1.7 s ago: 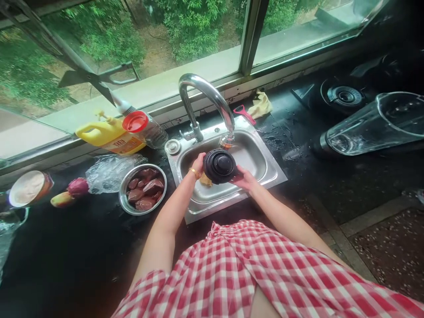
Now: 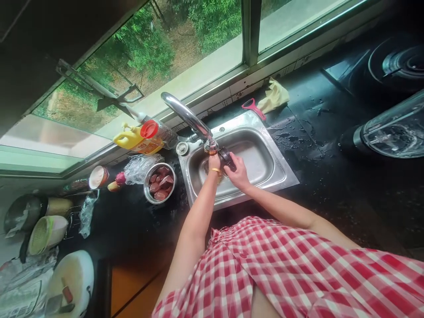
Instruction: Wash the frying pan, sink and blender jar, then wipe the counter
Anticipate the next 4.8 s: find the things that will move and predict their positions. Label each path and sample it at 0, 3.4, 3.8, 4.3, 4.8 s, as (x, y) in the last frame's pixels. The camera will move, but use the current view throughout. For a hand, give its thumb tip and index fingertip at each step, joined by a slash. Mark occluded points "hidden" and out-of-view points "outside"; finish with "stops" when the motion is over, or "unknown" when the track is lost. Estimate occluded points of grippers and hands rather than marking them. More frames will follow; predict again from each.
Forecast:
black blender lid: (226, 160) (239, 165) (243, 166) (225, 169) (227, 167)
small black lid cap: hidden hidden (226, 162) (205, 161) (205, 168)
right hand: (226, 163)/(229, 151) (253, 149)/(250, 157) (257, 153)/(254, 157) (237, 156)/(230, 159) unknown

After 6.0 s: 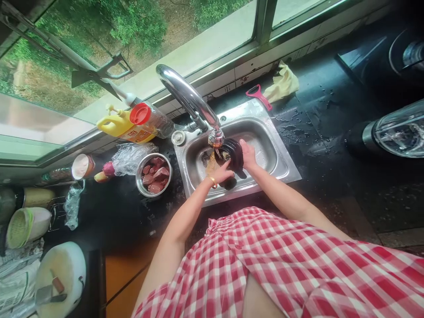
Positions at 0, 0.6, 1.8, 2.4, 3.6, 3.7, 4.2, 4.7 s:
black blender lid: (231, 156) (231, 169) (230, 152) (227, 160) (233, 155) (229, 156) stops
small black lid cap: (228, 182) hidden hidden (204, 172) (211, 158) (211, 157) (219, 156) (220, 158)
left hand: (232, 172)/(231, 157) (214, 168)/(226, 159) unknown
right hand: (240, 137)/(241, 148) (230, 146)/(231, 153) (238, 155)/(238, 143) (234, 161)/(234, 161) (241, 161)/(235, 163) (236, 165)/(231, 167) (229, 170)/(230, 172) (231, 172)/(231, 173)

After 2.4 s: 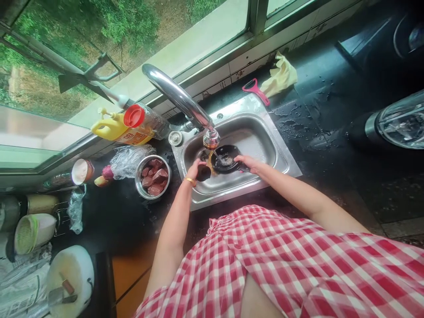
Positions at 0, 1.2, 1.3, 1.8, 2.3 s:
small black lid cap: (203, 172) (209, 158) (209, 157) (217, 156) (219, 158)
right hand: (233, 160)/(233, 160) (240, 160)/(234, 162) (235, 163)/(230, 166) (228, 169)/(229, 172) (230, 171)/(230, 172)

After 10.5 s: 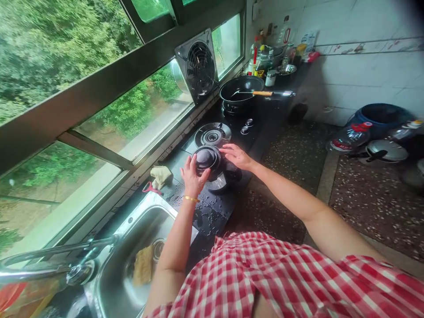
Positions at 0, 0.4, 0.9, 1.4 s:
clear blender jar: (214, 178) (210, 180) (255, 194) outside
black blender lid: (207, 161) (208, 163) (250, 164) outside
small black lid cap: (205, 156) (206, 157) (248, 155) hidden
left hand: (209, 169)/(197, 156) (184, 169)/(186, 162) unknown
right hand: (224, 155)/(217, 151) (230, 178)/(234, 167) (278, 194)/(279, 192) outside

